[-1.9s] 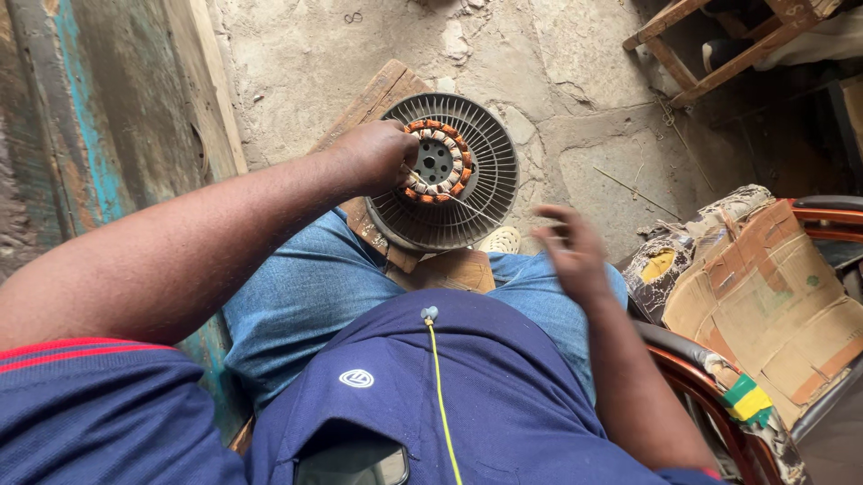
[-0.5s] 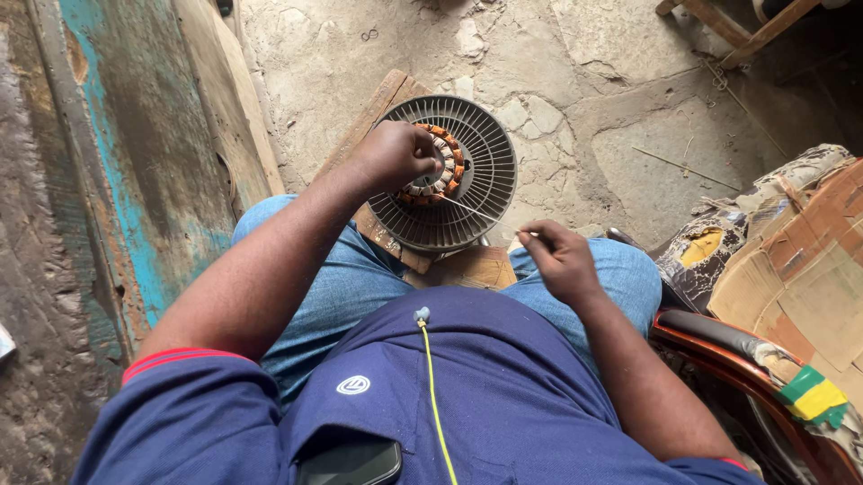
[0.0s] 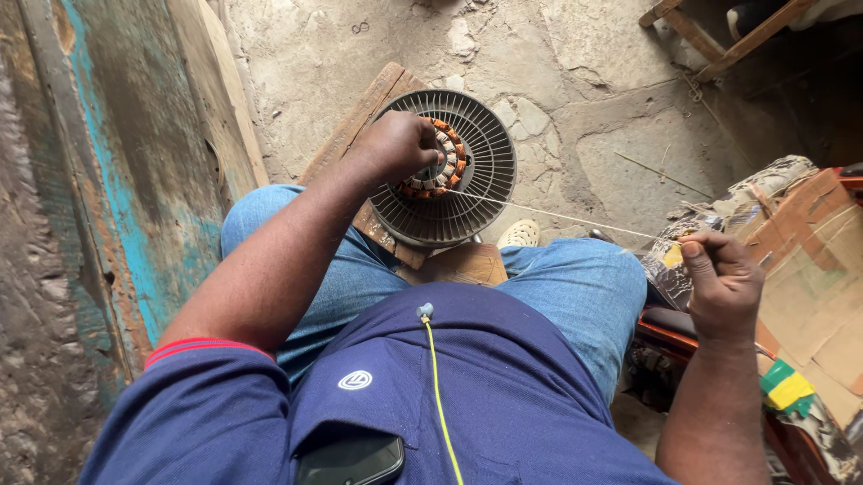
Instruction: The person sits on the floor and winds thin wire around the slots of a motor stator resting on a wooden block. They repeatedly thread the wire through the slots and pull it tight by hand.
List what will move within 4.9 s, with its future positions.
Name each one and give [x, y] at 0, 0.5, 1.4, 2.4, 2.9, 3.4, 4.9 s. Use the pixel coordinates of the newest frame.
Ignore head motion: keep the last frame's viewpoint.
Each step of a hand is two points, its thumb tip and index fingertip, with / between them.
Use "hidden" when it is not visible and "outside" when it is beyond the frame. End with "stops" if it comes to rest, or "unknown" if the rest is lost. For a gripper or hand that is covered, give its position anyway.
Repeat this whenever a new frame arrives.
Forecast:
thin white winding thread: [560, 216] [580, 224] [571, 245] [453, 200] [446, 190] [444, 184] [438, 185]
left hand: [438, 162]/[430, 152] [432, 167]/[430, 162] [434, 176]/[435, 169] [437, 204]/[438, 171] [438, 200]/[437, 168] [440, 197]/[431, 172] [442, 194]/[429, 167]
right hand: [689, 244]/[690, 243] [725, 262]/[725, 265] [721, 320]/[722, 310] [464, 220]/[456, 205] [461, 203]/[451, 207] [466, 180]/[452, 182] [449, 185]/[440, 188]

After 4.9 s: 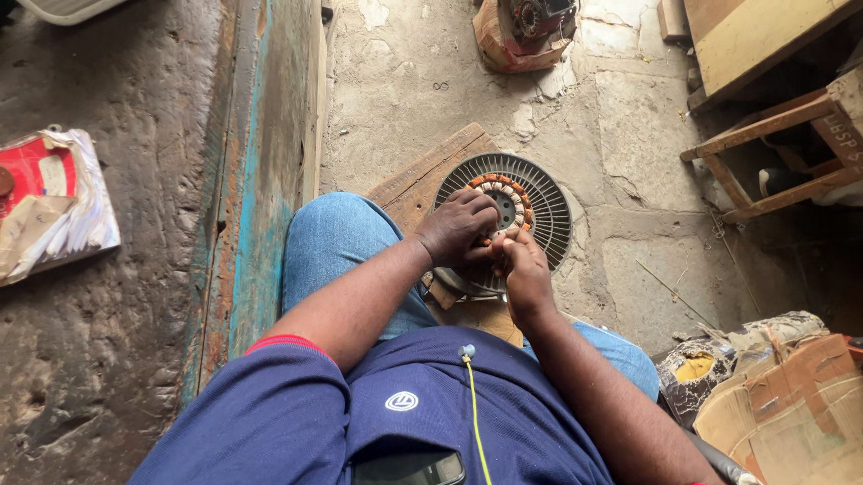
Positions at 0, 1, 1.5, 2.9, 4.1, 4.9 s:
thin white winding thread: [496, 240] [498, 248] [498, 248] [502, 253] [500, 242] [691, 358]
left hand: [496, 249]/[492, 222] [497, 254]/[487, 228] [496, 254]/[489, 229] [498, 251]/[491, 226] [498, 248]/[487, 226] [561, 243]/[547, 232]
right hand: [507, 243]/[498, 244] [514, 255]/[500, 255] [513, 257]/[498, 260] [517, 257]/[503, 260] [507, 269]/[496, 272] outside/[825, 482]

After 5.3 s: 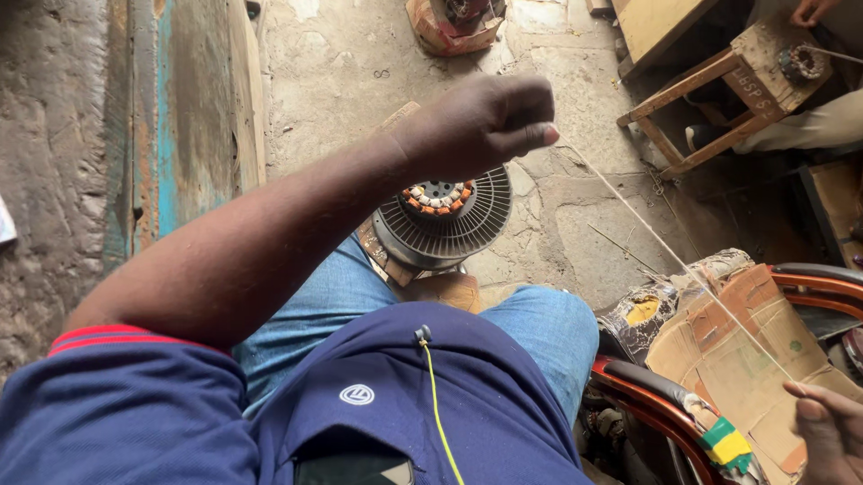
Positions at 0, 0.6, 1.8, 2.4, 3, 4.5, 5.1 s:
thin white winding thread: [667, 251] [529, 300] [512, 294] [516, 295] [504, 286] [434, 231] [436, 235]
left hand: [556, 136]/[532, 136] [408, 274]/[418, 257] [366, 209]/[364, 192] [367, 213]/[365, 196] [350, 202]/[354, 183] [381, 251]/[401, 244] [379, 248]/[398, 244]
right hand: [807, 401]/[801, 398] [675, 343]/[684, 333] [549, 304]/[544, 293] [563, 312]/[560, 306] [527, 308]/[525, 300] [479, 188]/[477, 185] [474, 182]/[460, 181]

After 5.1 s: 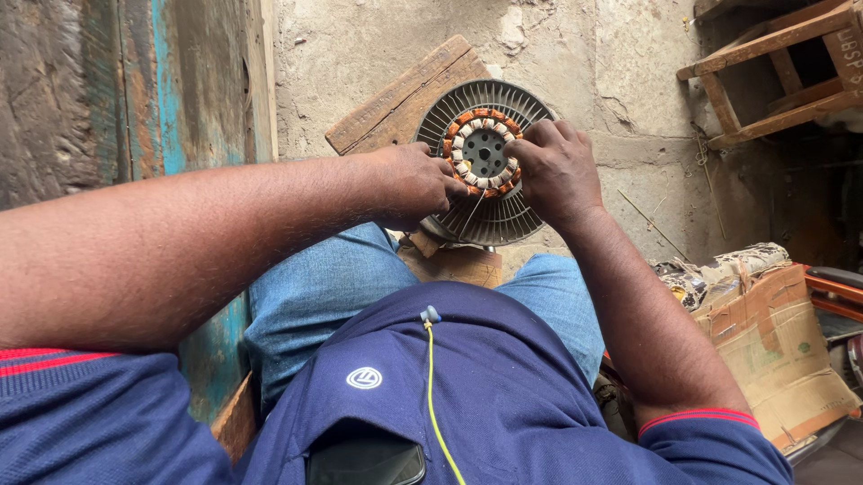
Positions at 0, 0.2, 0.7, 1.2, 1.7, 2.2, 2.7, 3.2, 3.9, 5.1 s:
thin white winding thread: [472, 213] [474, 213] [474, 212] [475, 212] [475, 211] [475, 212] [476, 212] [475, 212] [475, 213] [543, 187]
right hand: [526, 158]/[509, 154] [524, 157]/[506, 154] [518, 160]/[499, 152] [520, 157]/[501, 148] [522, 155]/[508, 148] [532, 146]/[519, 135] [526, 148]/[510, 145] [518, 150]/[508, 157] [518, 155]/[511, 156] [515, 218]/[513, 219]

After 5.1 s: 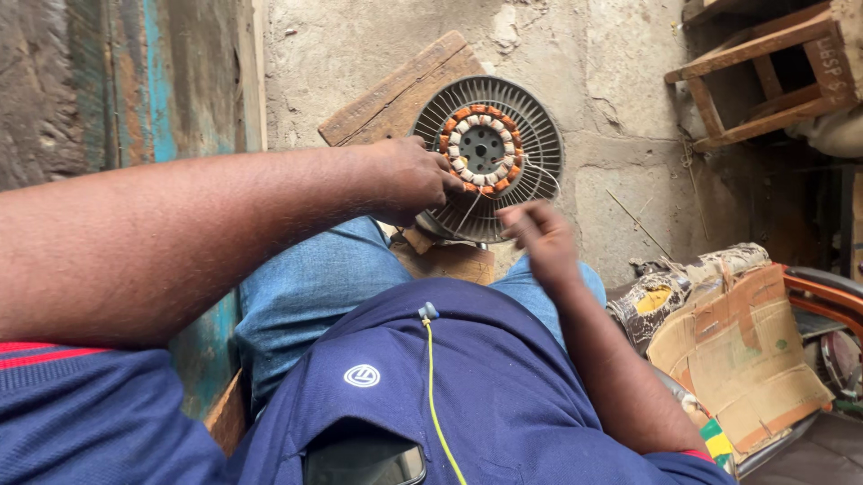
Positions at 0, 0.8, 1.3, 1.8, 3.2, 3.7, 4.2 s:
thin white winding thread: [537, 186] [536, 186] [529, 150] [506, 186] [509, 227] [506, 205] [505, 212]
right hand: [509, 216]/[507, 217] [565, 207]/[569, 207] [582, 82]/[607, 46] [485, 216]/[498, 203] [569, 309]/[575, 308] [583, 270]/[595, 240] [535, 242]/[529, 232]

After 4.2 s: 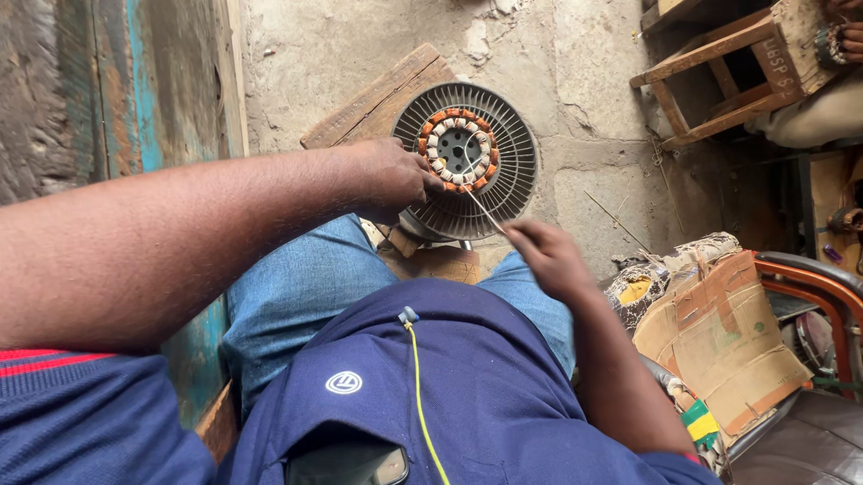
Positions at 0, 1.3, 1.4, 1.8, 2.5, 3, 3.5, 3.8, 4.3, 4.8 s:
thin white winding thread: [485, 212] [463, 202] [468, 202] [465, 189] [457, 193] [474, 197] [465, 200] [466, 201] [510, 227] [588, 250]
left hand: [389, 222]/[410, 211] [384, 233]/[406, 212] [384, 231]/[406, 211] [387, 224]/[405, 210] [389, 216]/[410, 206] [466, 202]/[502, 147] [473, 198]/[500, 149] [469, 198]/[496, 148] [488, 191]/[497, 144] [487, 184]/[495, 141]
right hand: [516, 238]/[510, 229] [469, 226]/[461, 226] [475, 222]/[468, 222] [492, 179]/[478, 181] [474, 191]/[461, 192] [489, 190]/[472, 192] [480, 198]/[468, 203] [478, 196]/[467, 202] [559, 275]/[543, 275] [709, 328]/[707, 325]

